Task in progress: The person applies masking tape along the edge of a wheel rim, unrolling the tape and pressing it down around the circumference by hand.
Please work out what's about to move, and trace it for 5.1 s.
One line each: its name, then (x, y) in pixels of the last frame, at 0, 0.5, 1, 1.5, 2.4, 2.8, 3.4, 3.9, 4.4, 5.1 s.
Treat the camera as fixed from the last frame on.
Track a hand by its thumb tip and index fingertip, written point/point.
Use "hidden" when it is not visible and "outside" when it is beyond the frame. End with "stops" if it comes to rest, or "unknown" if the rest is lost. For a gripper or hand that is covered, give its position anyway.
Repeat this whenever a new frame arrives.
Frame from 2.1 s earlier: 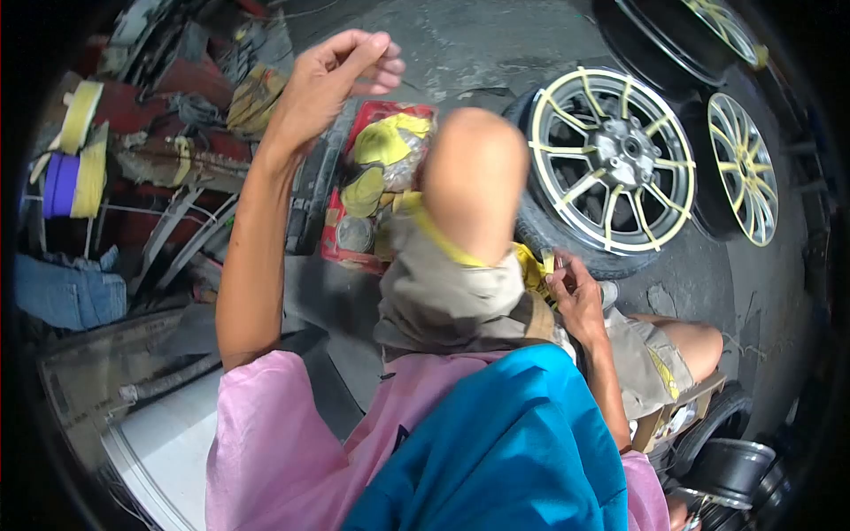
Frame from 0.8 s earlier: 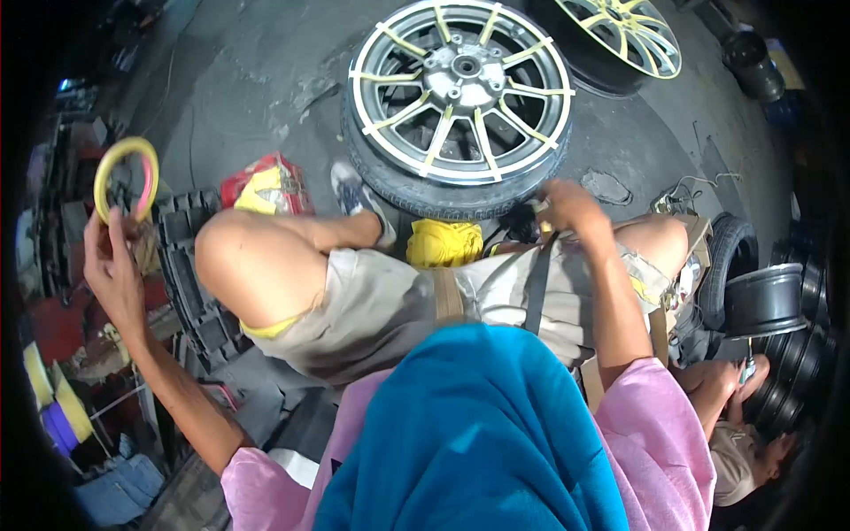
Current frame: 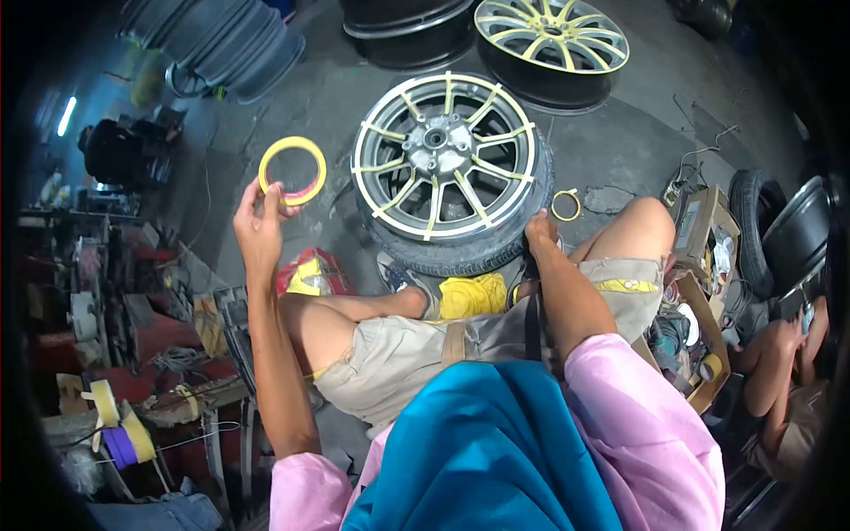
yellow masking tape roll with red core: (292, 170) (304, 220) (361, 202) (392, 196) (419, 211) (423, 211) (422, 219) (421, 217) (422, 217) (436, 228)
silver wheel rim with taped spokes: (444, 154) (442, 137) (439, 146) stops
dusty black tire: (452, 256) (452, 232) (454, 221) stops
left hand: (276, 182)/(274, 170) (284, 231)/(282, 216) (346, 203)/(358, 195) (381, 208)/(396, 201) (421, 228)/(421, 220) (435, 230)/(431, 218) (437, 235)/(431, 222) (440, 232)/(436, 219) (440, 231)/(435, 218) (444, 237)/(442, 226)
right hand: (538, 205)/(543, 223) (528, 197)/(524, 218) (493, 212)/(509, 221) (456, 219)/(451, 215) (446, 222)/(453, 213) (447, 227)/(456, 219) (451, 231)/(451, 226) (448, 223)/(452, 217) (448, 223)/(452, 217) (457, 226)/(461, 219)

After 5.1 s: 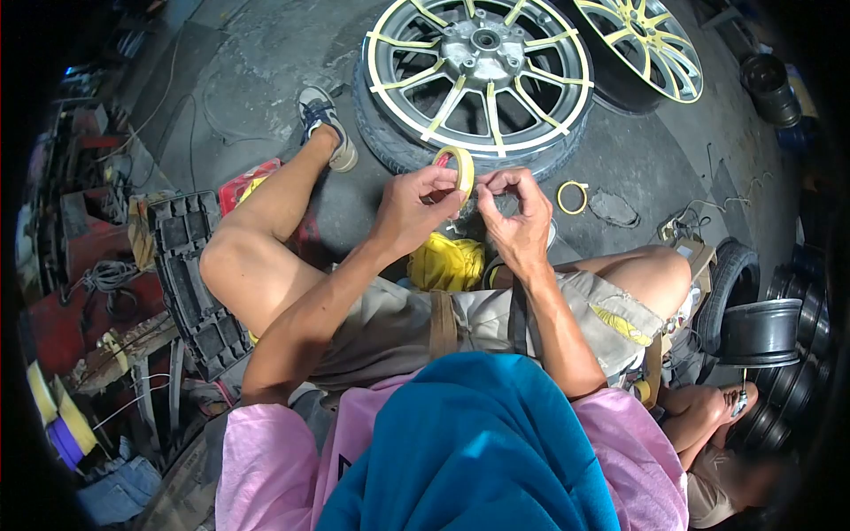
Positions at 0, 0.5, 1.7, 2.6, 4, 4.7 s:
yellow masking tape roll with red core: (453, 177) (450, 171) (450, 176) (461, 190) (442, 185) (431, 192)
left hand: (461, 192)/(461, 176) (461, 194)/(466, 177) (459, 197)/(462, 178) (458, 189)/(456, 181) (378, 82)/(375, 83) (377, 86)/(376, 84)
right hand: (485, 187)/(495, 182) (482, 183)/(494, 174) (481, 189)/(495, 176) (452, 218)/(465, 201) (425, 160)/(435, 179) (417, 172)/(430, 192)

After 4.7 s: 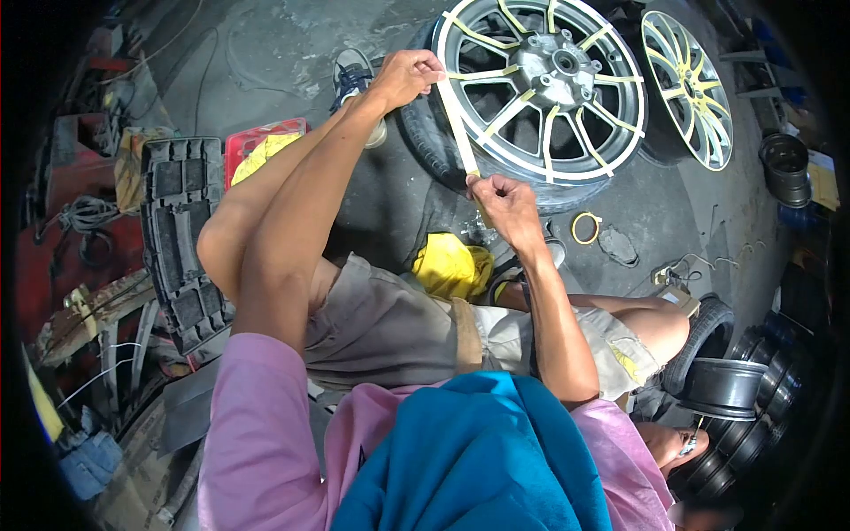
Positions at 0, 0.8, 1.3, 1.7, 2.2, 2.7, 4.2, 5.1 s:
yellow masking tape roll with red core: (479, 202) (473, 202) (474, 204) (489, 185) (498, 209) (524, 212) (573, 201) (583, 208)
left hand: (444, 72)/(442, 70) (450, 72)/(445, 79) (438, 63)/(439, 81) (442, 68)/(441, 83) (444, 81)/(445, 93) (450, 95)/(449, 109) (484, 141)/(482, 155) (508, 160)/(501, 172)
right hand: (472, 177)/(477, 200) (467, 182)/(475, 205) (467, 184)/(476, 208) (491, 152)/(488, 182) (488, 188)/(506, 215) (513, 194)/(531, 217) (562, 188)/(582, 211) (570, 201)/(591, 210)

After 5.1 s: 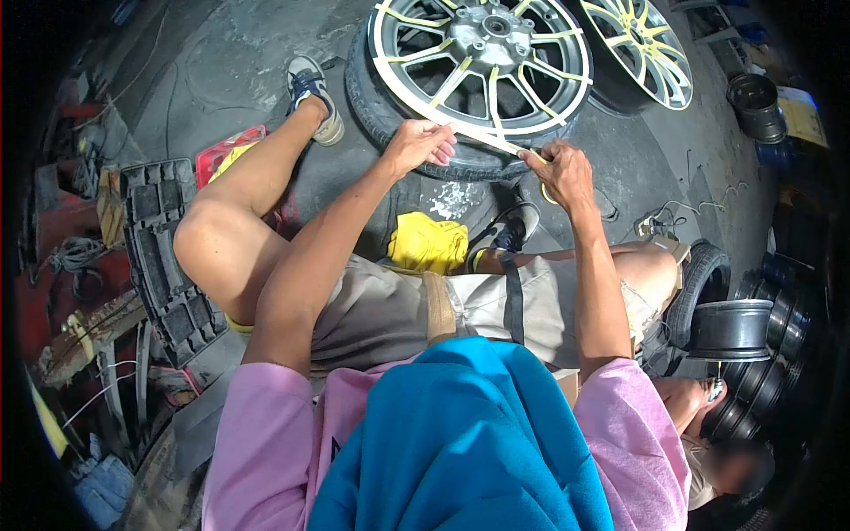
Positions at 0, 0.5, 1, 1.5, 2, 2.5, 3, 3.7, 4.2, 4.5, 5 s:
yellow masking tape roll with red core: (538, 158) (551, 155) (562, 144) (561, 132) (560, 123) (556, 119) (556, 119) (556, 119) (556, 119) (545, 145) (381, 162)
left hand: (454, 125)/(452, 139) (463, 129)/(460, 143) (476, 133)/(474, 146) (482, 146)/(475, 151) (416, 129)/(419, 98) (378, 84)/(385, 53) (375, 116)/(399, 80) (345, 36)/(335, 35) (364, 29)/(346, 40) (389, 9)/(374, 23) outside
right hand: (523, 152)/(548, 160) (537, 150)/(562, 153) (544, 138)/(573, 152) (543, 132)/(564, 134) (543, 132)/(561, 115) (465, 170)/(468, 156) (415, 156)/(417, 144) (575, 80)/(577, 71) (583, 44)/(585, 43) (580, 29)/(582, 44) (570, 77)/(570, 98)

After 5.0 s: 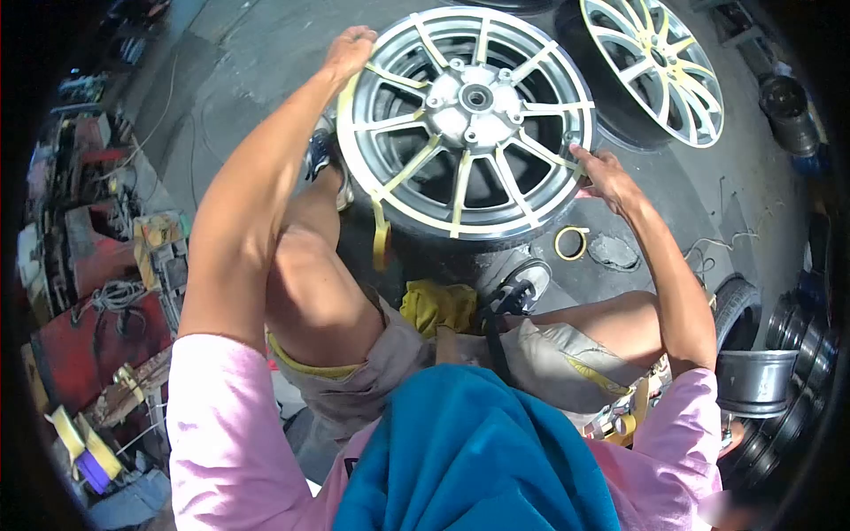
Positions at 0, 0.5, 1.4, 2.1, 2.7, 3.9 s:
yellow masking tape roll with red core: (381, 243) (364, 201) (437, 260) (444, 262) hidden hidden
left hand: (374, 27)/(366, 26) (348, 200)/(358, 170) (415, 259)/(418, 250) (418, 283)/(426, 281) (368, 172)/(376, 179) (387, 202)/(393, 205)
right hand: (572, 140)/(576, 160) (543, 162)/(558, 138) (421, 267)/(443, 231) (422, 271)/(435, 246) (432, 280)/(422, 252) (463, 275)/(443, 248)

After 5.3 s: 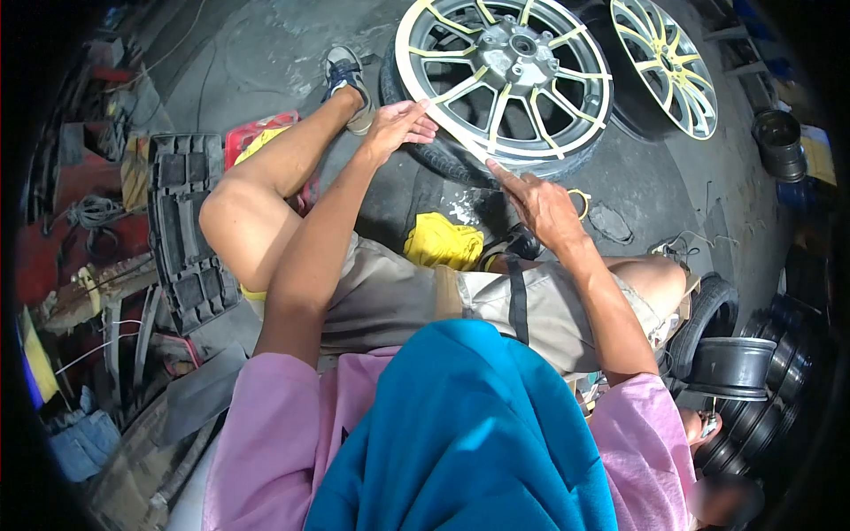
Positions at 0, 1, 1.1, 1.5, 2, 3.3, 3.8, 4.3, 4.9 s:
left hand: (427, 99)/(431, 114) (452, 128)/(456, 134) (454, 129)/(458, 135) (465, 138)/(463, 139) (461, 129)/(460, 139) (476, 141)/(473, 142) (481, 142)/(476, 142) (483, 142)/(483, 152) (486, 145)/(487, 152)
right hand: (511, 190)/(493, 157) (517, 171)/(504, 160) (521, 161)/(505, 154) (512, 177)/(500, 162) (515, 184)/(501, 161) (538, 173)/(521, 153) (538, 171)/(523, 155) (548, 170)/(535, 153) (550, 175)/(531, 154)

